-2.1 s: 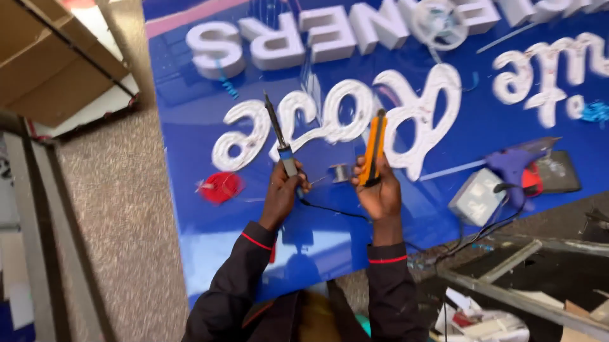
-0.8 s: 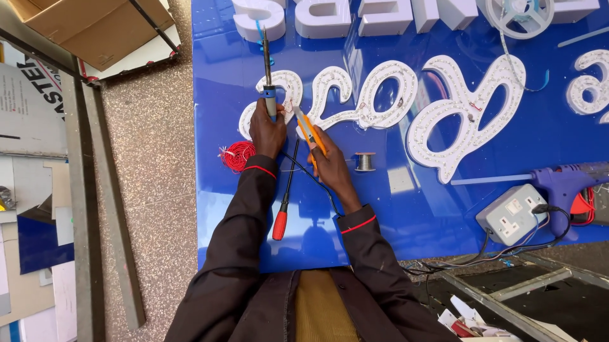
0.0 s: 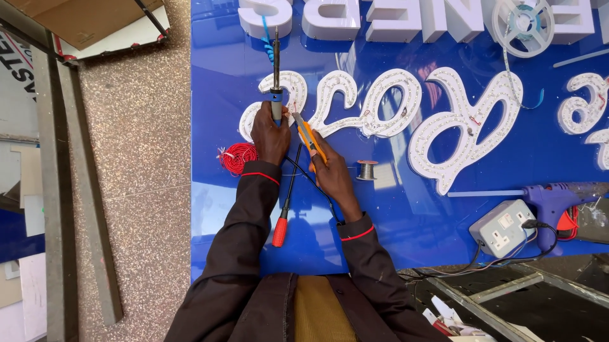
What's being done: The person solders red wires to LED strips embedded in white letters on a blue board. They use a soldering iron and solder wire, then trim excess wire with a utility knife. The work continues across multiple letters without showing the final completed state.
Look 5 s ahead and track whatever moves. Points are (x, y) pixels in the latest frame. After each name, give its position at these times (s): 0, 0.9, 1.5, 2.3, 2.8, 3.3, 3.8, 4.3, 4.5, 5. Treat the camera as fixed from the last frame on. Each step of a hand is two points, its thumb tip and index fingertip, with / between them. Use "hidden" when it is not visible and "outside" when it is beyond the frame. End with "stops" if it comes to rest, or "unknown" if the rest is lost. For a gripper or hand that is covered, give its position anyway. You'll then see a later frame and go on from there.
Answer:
blue and grey soldering iron: (276, 91) (262, 94) (285, 101) (298, 123) (297, 134) (290, 149) (286, 153) (285, 155) (280, 155) (272, 141)
orange utility knife: (310, 140) (367, 127) (383, 134) stops
short red wire piece: hidden (285, 116) (306, 128) (304, 146) (297, 158) (289, 169) (282, 180) (282, 181) (279, 182) (274, 177)
left hand: (285, 115)/(282, 110) (287, 116)/(279, 114) (302, 128)/(294, 125) (304, 147)/(301, 147) (294, 161)/(293, 161) (286, 174)/(284, 172) (282, 177)/(283, 175) (280, 180)/(280, 177) (277, 183)/(272, 179) (278, 169)/(274, 167)
right hand: (315, 152)/(313, 132) (360, 146)/(371, 129) (312, 134)/(310, 126) (309, 149)/(307, 148) (296, 169)/(296, 170) (285, 181)/(283, 185) (283, 184)/(281, 182) (282, 187)/(280, 185) (291, 185)/(286, 189) (276, 189)/(275, 188)

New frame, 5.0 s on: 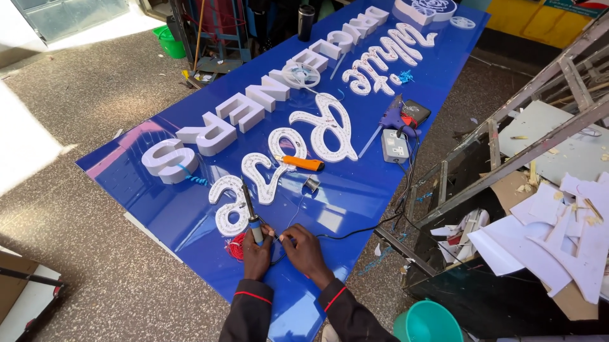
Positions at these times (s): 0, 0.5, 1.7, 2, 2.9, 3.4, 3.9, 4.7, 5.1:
blue and grey soldering iron: (253, 219) (249, 221) (283, 218) (285, 216) (278, 220) (294, 214) (285, 215) (327, 161) (304, 148)
short red wire piece: (275, 235) hidden hidden hidden hidden (286, 242) (280, 242) (240, 215) (251, 189)
left hand: (273, 231)/(268, 232) (267, 232)/(264, 227) (271, 233)/(275, 226) (273, 230)/(271, 217) (273, 237)/(265, 218) (283, 242)/(283, 238) (279, 239)/(278, 239) (239, 216)/(239, 219) (248, 192)/(249, 191)
right hand: (284, 236)/(283, 238) (266, 241)/(263, 231) (276, 241)/(280, 236) (277, 239)/(282, 230) (275, 245)/(278, 237) (286, 238)/(289, 234) (287, 235)/(288, 230) (339, 180)/(331, 169) (321, 165)/(312, 159)

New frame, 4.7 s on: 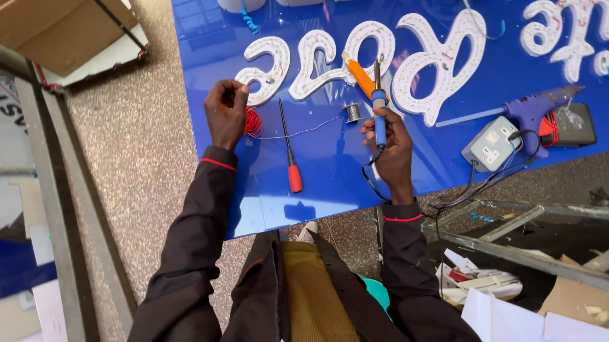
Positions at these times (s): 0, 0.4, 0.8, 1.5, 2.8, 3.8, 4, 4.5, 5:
blue and grey soldering iron: (379, 96) (363, 59) (358, 47) (340, 24) (331, 61) (332, 62) stops
short red wire piece: (247, 85) (285, 69) (282, 65) (281, 59) stops
left hand: (245, 86)/(244, 88) (281, 70)/(281, 69) (281, 74)/(282, 74) (278, 65)/(281, 64) stops
right hand: (373, 129)/(376, 109) (366, 95)/(363, 81) (364, 76)/(362, 65) (372, 31)/(359, 29) (359, 50)/(352, 57) (362, 49)/(354, 56) stops

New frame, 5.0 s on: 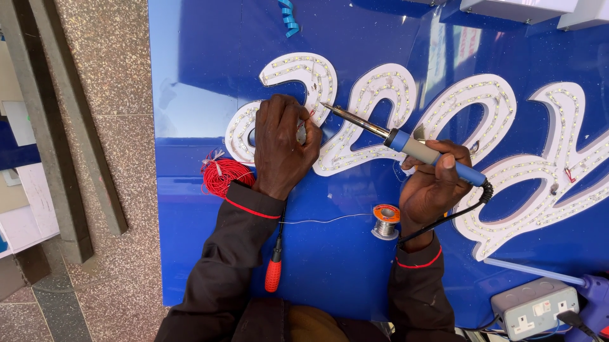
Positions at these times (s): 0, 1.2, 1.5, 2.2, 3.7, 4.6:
blue and grey soldering iron: (396, 140) (458, 229) (465, 285) (400, 304) (379, 130) (337, 82)
short red wire piece: (313, 111) hidden hidden hidden (309, 119) (305, 127)
left hand: (306, 122)/(307, 123) (306, 117)/(302, 115) (304, 110)/(299, 108) (307, 106)/(301, 103) (299, 130)/(301, 133) (301, 127)/(302, 131)
right hand: (450, 158)/(434, 149) (485, 270)/(474, 238) (482, 325)/(475, 286) outside/(403, 312) (334, 168)/(331, 177) (313, 130)/(308, 134)

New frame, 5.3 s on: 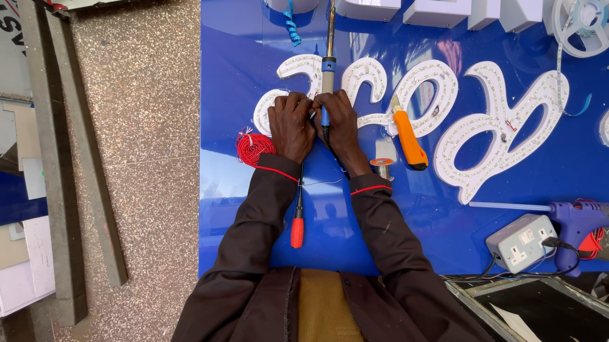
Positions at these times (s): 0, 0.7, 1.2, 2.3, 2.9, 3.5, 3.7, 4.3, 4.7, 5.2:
blue and grey soldering iron: (328, 65) (330, 63) (328, 64) (336, 80) (353, 143) (347, 150) stops
right hand: (318, 105)/(314, 106) (317, 106)/(315, 104) (318, 107)/(315, 105) (327, 113)/(321, 111) (370, 167)/(366, 152) (366, 171)/(359, 160) stops

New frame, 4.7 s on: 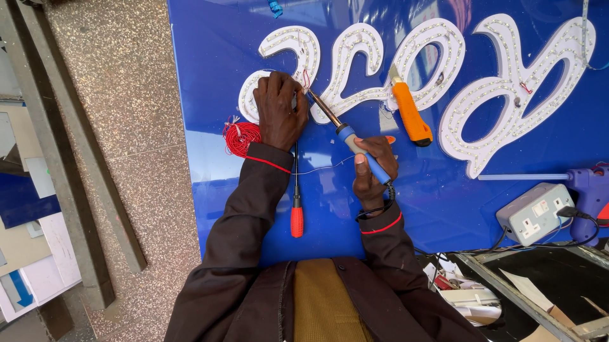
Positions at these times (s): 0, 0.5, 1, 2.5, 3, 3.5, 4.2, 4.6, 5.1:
blue and grey soldering iron: (344, 132) (342, 132) (343, 131) (443, 156) (463, 172) (437, 92) (387, 76) (358, 72) (350, 78)
orange utility knife: (410, 111) (410, 111) (410, 111) (410, 111) (410, 111) (409, 95) (360, 96) (343, 97) (342, 93)
right hand: (364, 152)/(356, 142) (361, 153)/(354, 143) (362, 151)/(355, 141) (390, 200)/(411, 164) (433, 197)/(458, 189) (407, 115)/(427, 114) (362, 118)/(382, 100) (349, 115)/(362, 94) (353, 107)/(362, 90)

